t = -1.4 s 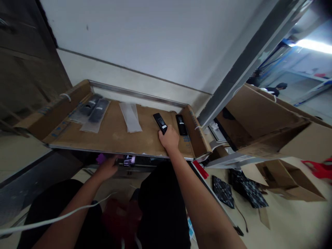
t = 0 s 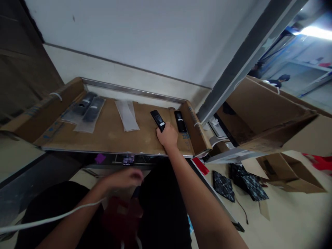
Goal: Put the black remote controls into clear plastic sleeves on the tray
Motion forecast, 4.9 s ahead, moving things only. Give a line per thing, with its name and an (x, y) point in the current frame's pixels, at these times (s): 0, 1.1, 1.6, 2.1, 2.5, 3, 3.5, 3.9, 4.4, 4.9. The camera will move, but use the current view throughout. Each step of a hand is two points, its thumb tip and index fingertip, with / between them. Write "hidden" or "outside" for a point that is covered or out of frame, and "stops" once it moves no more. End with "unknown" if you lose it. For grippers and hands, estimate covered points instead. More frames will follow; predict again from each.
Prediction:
black remote control: (159, 122) (159, 122) (157, 119) (156, 133) (154, 131) (145, 137) (145, 137) (144, 137) (143, 136) (140, 134)
left hand: (143, 184)/(145, 186) outside (134, 132)/(131, 126) (131, 128)/(130, 129) (128, 125)/(127, 126) (129, 125)/(128, 126) stops
right hand: (159, 128)/(164, 127) (159, 129)/(164, 127) (157, 127)/(161, 125) (156, 128)/(156, 132) (153, 124)/(152, 131) (140, 137)/(138, 136) (140, 136)/(140, 125) (138, 136)/(138, 123) (136, 134)/(140, 126) (134, 130)/(141, 126)

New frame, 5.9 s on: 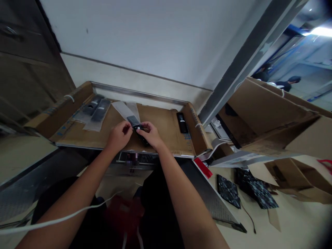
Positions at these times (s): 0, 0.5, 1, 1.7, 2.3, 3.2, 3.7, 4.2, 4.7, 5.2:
black remote control: (139, 130) (135, 127) (126, 129) (117, 129) (116, 126) (113, 120) (119, 132) (108, 104) (111, 110) (111, 110)
black remote control: (182, 123) (182, 123) (182, 123) (182, 123) (182, 123) (182, 123) (182, 123) (182, 123) (182, 121) (175, 121)
clear plastic sleeve: (126, 113) (124, 113) (115, 118) (112, 117) (115, 118) (113, 119) (120, 132) (108, 106) (110, 113) (110, 113)
left hand: (131, 128)/(131, 128) (133, 130)/(133, 131) (126, 133)/(126, 134) (114, 136)/(115, 135) (114, 137)/(115, 136) (118, 139)/(119, 139) (119, 123)/(123, 124) (117, 108)/(114, 103) (123, 122)/(124, 117) (137, 133)/(137, 125)
right hand: (137, 130)/(140, 125) (142, 120)/(141, 128) (129, 125)/(134, 131) (123, 143)/(125, 131) (120, 139)/(126, 135) (122, 128)/(125, 132) (125, 136)/(133, 139) (164, 129)/(163, 130) (174, 125)/(180, 119) (173, 123)/(177, 121)

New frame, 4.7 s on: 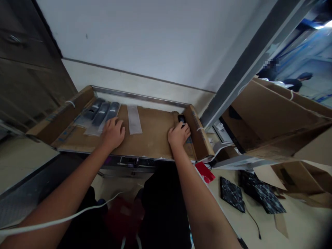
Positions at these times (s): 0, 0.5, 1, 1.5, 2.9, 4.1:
black remote control: (183, 124) (176, 124) (164, 125) (148, 140) (140, 134) (136, 132)
left hand: (123, 126)/(124, 120) (137, 137)/(137, 129) (135, 131)/(134, 134) (134, 130)/(135, 133) (133, 131)/(135, 130) (130, 131)/(132, 130)
right hand: (174, 128)/(180, 123) (174, 127)/(178, 124) (165, 130)/(166, 129) (151, 141)/(152, 143) (138, 134)/(142, 125) (132, 146)/(139, 135)

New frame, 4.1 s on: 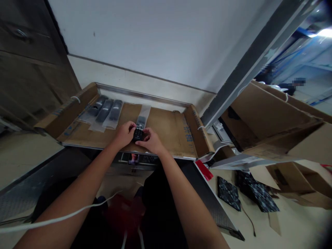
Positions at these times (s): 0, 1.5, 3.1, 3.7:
black remote control: (139, 129) (141, 119) (126, 108) (129, 114)
clear plastic sleeve: (143, 117) (141, 118) (126, 111) (129, 116)
left hand: (134, 128)/(136, 127) (138, 130)/(142, 131) (133, 110)/(132, 106) (134, 127)/(134, 119)
right hand: (136, 143)/(142, 132) (141, 130)/(143, 133) (147, 139)/(147, 139) (147, 135)/(148, 137)

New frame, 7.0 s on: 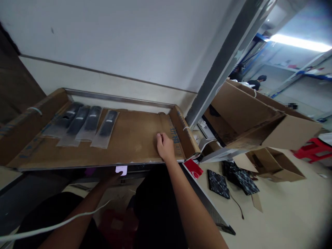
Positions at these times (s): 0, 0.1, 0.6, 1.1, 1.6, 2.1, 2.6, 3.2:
left hand: (121, 171)/(121, 168) (122, 171)/(122, 168) (115, 164)/(117, 163) (92, 187)/(94, 186) (98, 138)/(97, 130) (93, 138)/(93, 134) (90, 138)/(91, 138) (94, 142)/(94, 140)
right hand: (159, 135)/(156, 136) (159, 135)/(156, 136) (159, 135)/(157, 139) (157, 137)/(158, 141) (164, 146)/(164, 151) (164, 145)/(165, 152) (172, 141)/(169, 149) (165, 142)/(164, 147)

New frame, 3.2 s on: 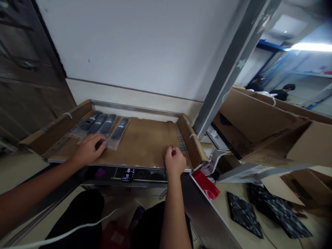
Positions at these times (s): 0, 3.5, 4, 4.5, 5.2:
left hand: (106, 142)/(106, 141) (120, 153)/(121, 149) stops

